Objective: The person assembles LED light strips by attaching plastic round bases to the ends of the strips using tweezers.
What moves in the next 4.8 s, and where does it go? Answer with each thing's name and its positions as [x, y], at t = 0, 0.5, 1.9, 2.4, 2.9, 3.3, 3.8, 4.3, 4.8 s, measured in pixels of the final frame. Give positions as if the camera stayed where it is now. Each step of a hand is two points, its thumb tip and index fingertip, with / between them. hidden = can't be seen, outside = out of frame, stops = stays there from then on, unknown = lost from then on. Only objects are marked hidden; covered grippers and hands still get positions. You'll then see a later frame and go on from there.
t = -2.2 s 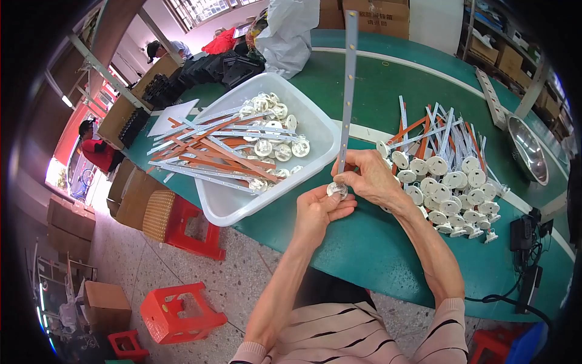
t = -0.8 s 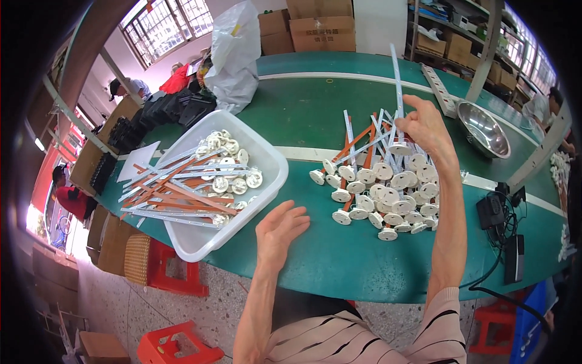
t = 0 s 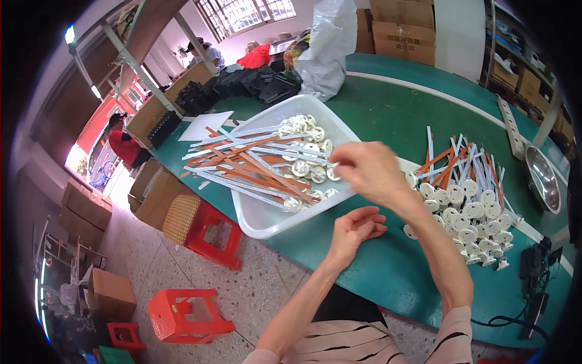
LED strip with round white base: hidden hidden [254, 139] [264, 89] [399, 117] [420, 124] [417, 118] [417, 121] [408, 115]
left hand: [373, 223]/[378, 210] [380, 222]/[382, 211] [378, 231]/[384, 222] [381, 227]/[386, 213] [372, 225]/[362, 192] [365, 221]/[360, 196] [358, 218]/[362, 196] [347, 210]/[365, 207] [347, 205]/[368, 201]
right hand: [341, 169]/[337, 163] [294, 197]/[296, 184] [288, 143]/[283, 138] [312, 137]/[312, 137] [358, 192]/[359, 184] [365, 203]/[366, 198] [363, 197]/[366, 196] stops

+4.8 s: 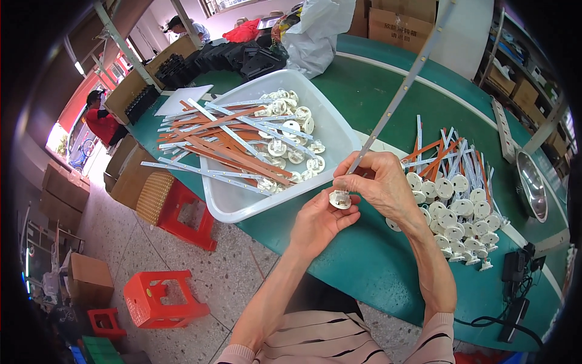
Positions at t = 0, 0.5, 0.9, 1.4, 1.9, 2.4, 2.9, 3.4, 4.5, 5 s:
LED strip with round white base: [397, 99] [387, 99] [379, 105] [376, 110] [381, 111] [371, 112] [375, 113] [403, 131] [418, 144] [406, 168]
left hand: [323, 190]/[346, 187] [334, 199]/[344, 187] [339, 203]/[344, 194] [343, 203]/[345, 192] [348, 205]/[346, 186] [350, 205]/[347, 185] [349, 206]/[345, 185] [351, 207]/[347, 187] stops
right hand: [341, 181]/[341, 179] [341, 181]/[344, 180] [345, 181]/[345, 178] [345, 190]/[349, 189] [345, 194]/[347, 191] [345, 196]/[346, 194] [345, 196]/[348, 194] [347, 201]/[350, 200] [349, 202]/[353, 200] [348, 205]/[353, 205]

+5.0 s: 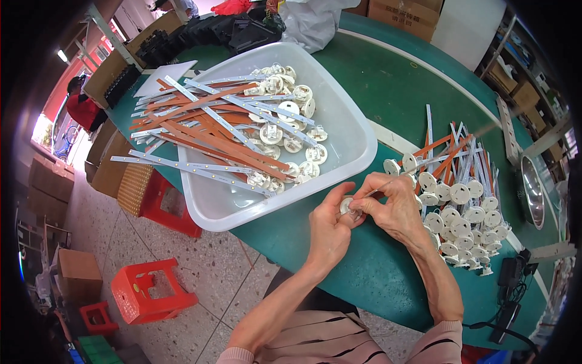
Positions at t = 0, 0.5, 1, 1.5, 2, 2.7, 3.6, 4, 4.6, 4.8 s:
LED strip with round white base: [421, 166] [397, 113] [513, 136] hidden hidden hidden hidden hidden hidden hidden
LED strip with round white base: hidden hidden hidden hidden [236, 127] [272, 74] [438, 123] [442, 117] stops
left hand: [358, 209]/[355, 186] [360, 207]/[353, 177] [357, 202]/[349, 175] [365, 211]/[360, 185] [368, 215]/[369, 201] [365, 213]/[365, 193] [356, 210]/[341, 168] [346, 205]/[341, 172] [337, 195]/[348, 173] [332, 189]/[350, 173]
right hand: [356, 205]/[360, 204] [355, 199]/[358, 197] [502, 168]/[510, 144] [477, 161]/[482, 157] [295, 160]/[294, 153] [362, 141]/[367, 141] [367, 183]/[380, 167] [362, 185]/[374, 172] [356, 180]/[361, 177] [353, 179]/[356, 179]

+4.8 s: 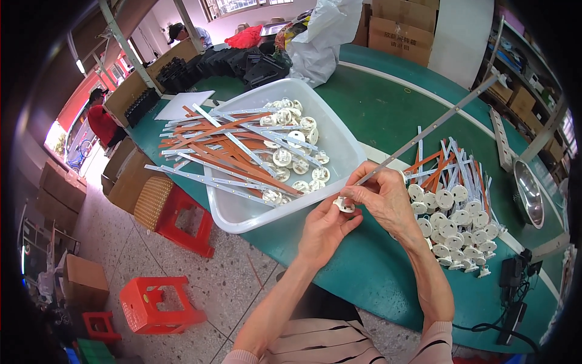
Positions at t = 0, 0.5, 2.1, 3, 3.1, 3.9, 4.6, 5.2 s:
LED strip with round white base: [423, 136] [408, 134] [391, 126] [395, 137] [393, 136] [403, 145] [381, 141] [398, 146]
left hand: [332, 202]/[347, 189] [333, 208]/[341, 193] [344, 211]/[348, 194] [339, 211]/[344, 195] [339, 211]/[344, 195] [339, 212]/[344, 197] [342, 212]/[347, 195] [341, 217]/[346, 198]
right hand: [347, 192]/[350, 192] [341, 194]/[342, 194] [346, 201]/[350, 201] [340, 203]/[345, 203] [340, 204]/[344, 203] [339, 207]/[344, 208] [347, 204]/[349, 203] [347, 204]/[348, 204]

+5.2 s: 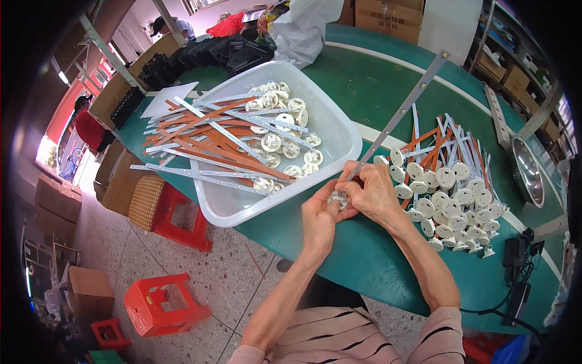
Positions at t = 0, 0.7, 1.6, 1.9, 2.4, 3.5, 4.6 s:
LED strip with round white base: [394, 123] [392, 110] hidden hidden hidden hidden hidden
LED strip with round white base: hidden hidden hidden [252, 115] [277, 88] [402, 99] [392, 107]
left hand: [337, 201]/[342, 180] [341, 198]/[333, 172] [351, 198]/[353, 186] [359, 202]/[363, 190] [356, 204]/[358, 187] [352, 198]/[349, 177] [350, 197]/[348, 181]
right hand: [343, 187]/[345, 187] [365, 176]/[368, 164] [434, 140]/[437, 128] [302, 144]/[303, 136] [329, 142]/[337, 137] [354, 182]/[353, 180] [349, 186]/[348, 185]

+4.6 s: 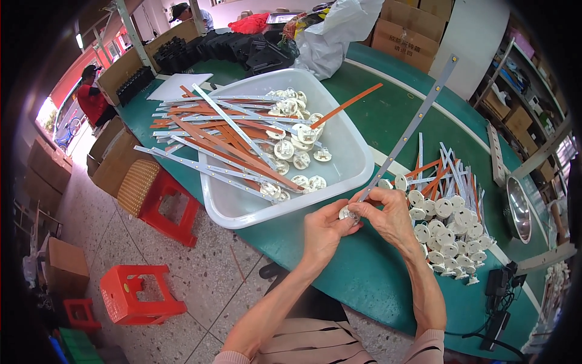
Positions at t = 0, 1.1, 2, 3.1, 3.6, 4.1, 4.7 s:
LED strip with round white base: [406, 136] [410, 170] [410, 148] [475, 188] hidden hidden hidden
LED strip with round white base: [340, 108] [340, 108] [340, 108] [340, 108] [340, 108] [346, 91] [376, 131]
left hand: [353, 215]/[352, 199] [351, 215]/[348, 202] [350, 219]/[345, 199] [354, 216]/[348, 191] [357, 224]/[352, 201] [357, 224]/[354, 202] [360, 228]/[355, 190]
right hand: [355, 204]/[353, 204] [353, 208]/[354, 204] [350, 214]/[352, 211] [477, 209]/[478, 212] [355, 144]/[355, 135] [336, 131]/[331, 116] [367, 190]/[391, 130]

